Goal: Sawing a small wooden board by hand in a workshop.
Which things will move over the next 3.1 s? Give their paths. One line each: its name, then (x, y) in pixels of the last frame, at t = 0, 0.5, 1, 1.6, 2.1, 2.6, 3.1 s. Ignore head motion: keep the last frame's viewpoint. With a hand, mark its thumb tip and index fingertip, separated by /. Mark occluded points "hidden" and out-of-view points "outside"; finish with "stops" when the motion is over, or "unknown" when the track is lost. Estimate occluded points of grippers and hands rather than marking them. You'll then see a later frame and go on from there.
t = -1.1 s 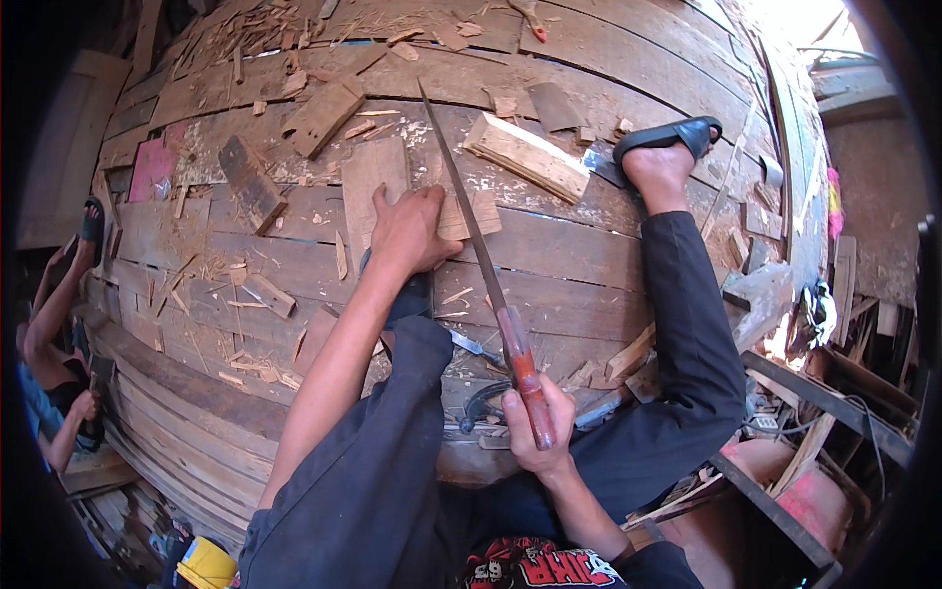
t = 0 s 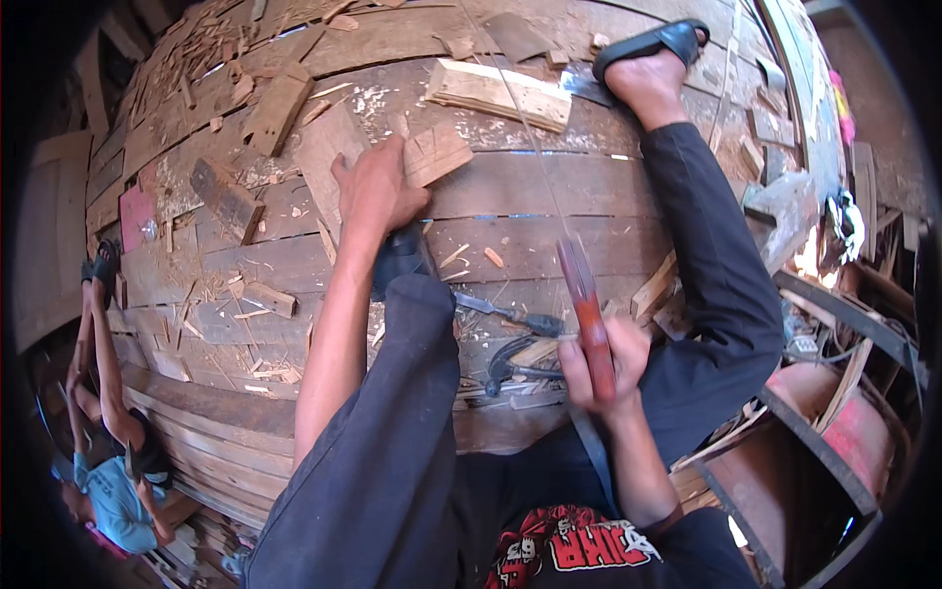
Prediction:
hand saw with red handle: (558, 209) (529, 147) (524, 159) stops
small wooden board: (427, 158) (404, 157) (420, 164) (364, 145) (111, 200) (425, 173) (462, 199)
chisel with dark handle: (508, 314) (508, 314) (508, 314) (573, 315) hidden (899, 301) (614, 139)
left hand: (391, 201)/(375, 165) (402, 192)/(381, 151) (406, 199)/(389, 158) (392, 166)/(385, 106) (180, 269)/(103, 128) (428, 219)/(409, 104) (463, 226)/(465, 169)
right hand: (545, 342)/(564, 339) (551, 283)/(564, 273) (523, 331)/(533, 299) (582, 323)/(587, 301) unknown

